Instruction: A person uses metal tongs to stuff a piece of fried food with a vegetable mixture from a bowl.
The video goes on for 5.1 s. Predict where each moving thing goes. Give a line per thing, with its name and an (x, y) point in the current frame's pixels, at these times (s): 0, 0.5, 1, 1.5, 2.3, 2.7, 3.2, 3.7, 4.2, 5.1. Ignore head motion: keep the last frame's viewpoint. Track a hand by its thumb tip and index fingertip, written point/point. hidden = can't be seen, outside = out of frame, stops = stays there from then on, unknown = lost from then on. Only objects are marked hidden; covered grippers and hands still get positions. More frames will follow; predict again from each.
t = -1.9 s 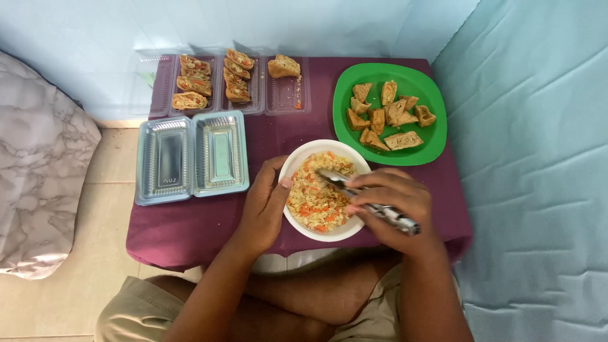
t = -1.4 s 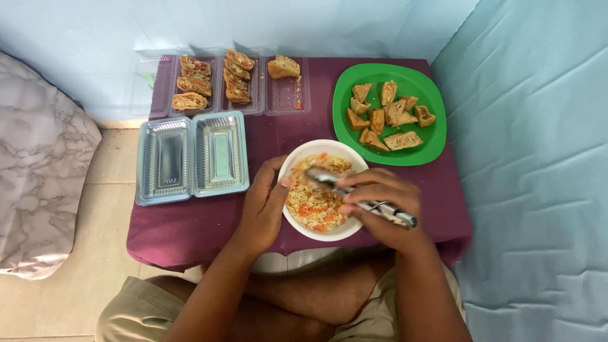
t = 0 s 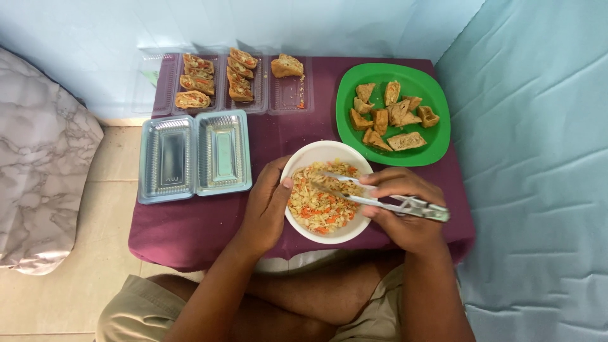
metal tongs: (380, 197) (373, 200) (379, 210) (380, 208) (394, 206) (391, 205) (387, 206) (381, 184) stops
left hand: (286, 180)/(301, 160) (285, 179)/(301, 161) (287, 180)/(301, 160) (285, 179)/(302, 165) (284, 179)/(301, 165) (283, 179)/(304, 167) (285, 178)/(306, 166) (308, 190)/(303, 152) (306, 192)/(305, 157) (288, 181)/(291, 163)
right hand: (358, 206)/(372, 197) (349, 209)/(359, 203) (357, 219)/(369, 212) (358, 213)/(369, 210) (375, 218)/(388, 209) (373, 221)/(388, 210) (372, 222)/(384, 208) (352, 202)/(366, 175) (356, 196)/(374, 162) (349, 196)/(365, 169)

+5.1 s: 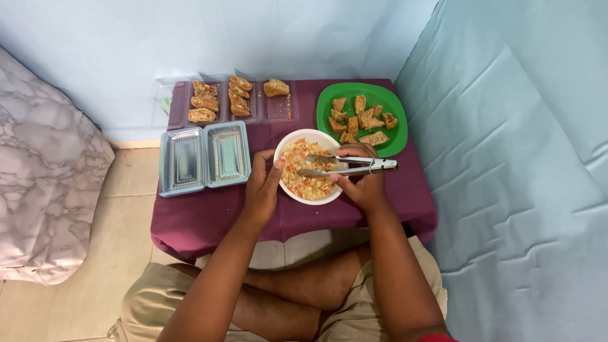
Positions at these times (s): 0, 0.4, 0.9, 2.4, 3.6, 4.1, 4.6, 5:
metal tongs: (348, 165) (334, 168) (360, 150) (342, 168) (342, 152) (320, 154) (326, 153) (327, 149)
white bowl of vegetable mixture: (311, 167) (315, 168) (315, 160) (311, 168) (305, 162) (287, 153) (295, 158) (295, 158)
left hand: (279, 164)/(281, 154) (300, 177)/(287, 146) (302, 173)/(286, 146) (280, 161)/(287, 147) (287, 166)/(271, 136) (287, 169)/(266, 141) (281, 172)/(265, 156) (259, 160)/(231, 129)
right hand: (326, 173)/(337, 153) (318, 182)/(326, 157) (337, 160)/(354, 138) (320, 178)/(327, 161) (327, 162)/(340, 140) (339, 155)/(338, 135) (351, 148)/(350, 133) (369, 153)/(399, 111)

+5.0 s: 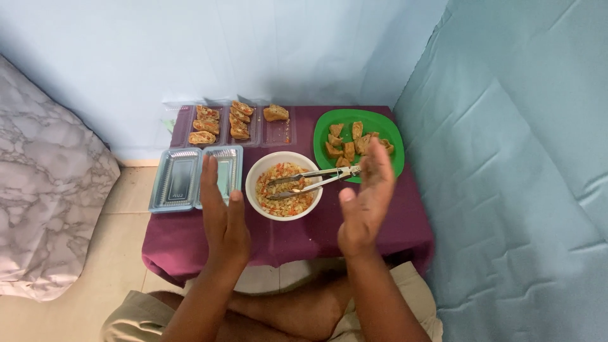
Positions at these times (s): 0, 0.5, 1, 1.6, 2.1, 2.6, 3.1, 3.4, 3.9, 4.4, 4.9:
metal tongs: (313, 179) (313, 179) (313, 179) (313, 179) (313, 179) (313, 179) (313, 179) (313, 179) (310, 185) (324, 175) (331, 178)
oblong fried tofu piece: (370, 166) (370, 166) (370, 166) (370, 166) (373, 162) (369, 164) (283, 199) (270, 195) (255, 190) (253, 188) (251, 184)
left hand: (234, 192)/(211, 158) (284, 183)/(277, 145) (285, 184)/(279, 157) (370, 225)/(367, 192) (377, 198)/(363, 173) (335, 221)/(324, 174) (278, 209)/(270, 187) (262, 203)/(257, 186) (246, 196)/(238, 179) (243, 193)/(238, 173) (241, 189)/(232, 171)
right hand: (344, 190)/(378, 147) (299, 200)/(288, 165) (271, 219)/(277, 171) (406, 173)/(410, 161) (386, 171)/(389, 154) (385, 175)/(392, 163) (299, 205)/(302, 193) (346, 182)/(382, 180) (302, 201)/(315, 167) (306, 188)/(315, 164) (311, 188)/(322, 173)

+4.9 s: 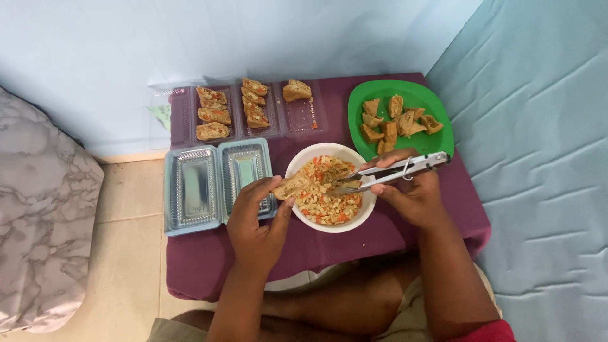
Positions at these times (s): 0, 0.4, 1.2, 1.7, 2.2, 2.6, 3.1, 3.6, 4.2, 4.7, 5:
metal tongs: (389, 171) (398, 165) (388, 161) (367, 172) (389, 161) (410, 170) (412, 174) (377, 170) (405, 164) (395, 177) (419, 169)
oblong fried tofu piece: (292, 187) (294, 191) (287, 195) (289, 192) (291, 191) (304, 194) (304, 193) (296, 190) (303, 192) stops
left hand: (290, 199)/(277, 178) (294, 201)/(279, 183) (284, 204)/(270, 179) (284, 201)/(273, 176) (308, 209)/(276, 172) (320, 210)/(284, 177) (320, 209)/(286, 178) (308, 200)/(277, 172) (320, 206)/(290, 175) stops
right hand: (371, 187)/(382, 168) (384, 175)/(398, 155) (378, 169)/(390, 155) (350, 187)/(362, 165) (378, 168)/(391, 155) (405, 176)/(425, 163) (406, 183)/(426, 166) (359, 179)/(378, 161) (399, 170)/(417, 159) (390, 188)/(410, 167) (423, 176)/(437, 156)

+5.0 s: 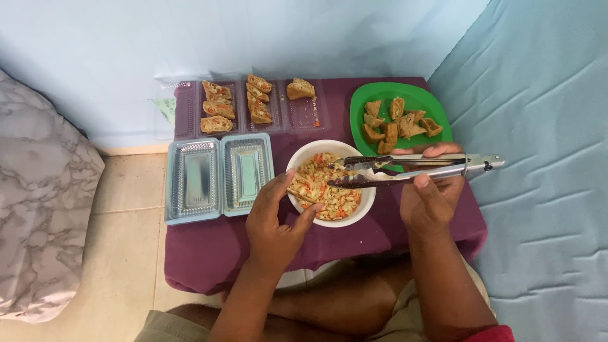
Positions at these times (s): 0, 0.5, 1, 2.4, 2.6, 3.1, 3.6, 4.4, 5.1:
metal tongs: (416, 168) (400, 181) (399, 178) (429, 165) (416, 171) (394, 179) (386, 170) (405, 179) (400, 190)
left hand: (320, 203)/(291, 170) (315, 201)/(290, 170) (317, 205)/(293, 168) (313, 207)/(294, 182) (313, 206)/(291, 181) (315, 207)/(293, 180) stops
right hand: (420, 174)/(434, 156) (390, 192)/(412, 176) (393, 186)/(413, 170) (407, 179)/(425, 154) (387, 187)/(404, 162) (367, 184)/(379, 169) (368, 177)/(383, 167) (391, 187)/(412, 170) (374, 205)/(395, 187)

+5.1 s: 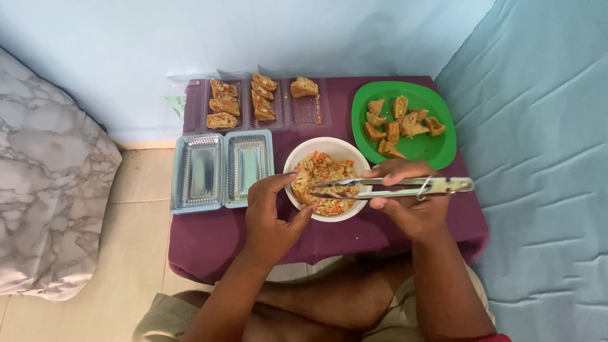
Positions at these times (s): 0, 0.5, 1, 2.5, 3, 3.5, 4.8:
metal tongs: (391, 187) (388, 190) (382, 172) (397, 174) (393, 175) (393, 176) (369, 169)
right hand: (365, 202)/(387, 184) (360, 206)/(381, 187) (356, 186)/(371, 165) (384, 182)/(404, 168) (370, 181)/(394, 170) (374, 184)/(394, 173) (349, 176)/(362, 166)

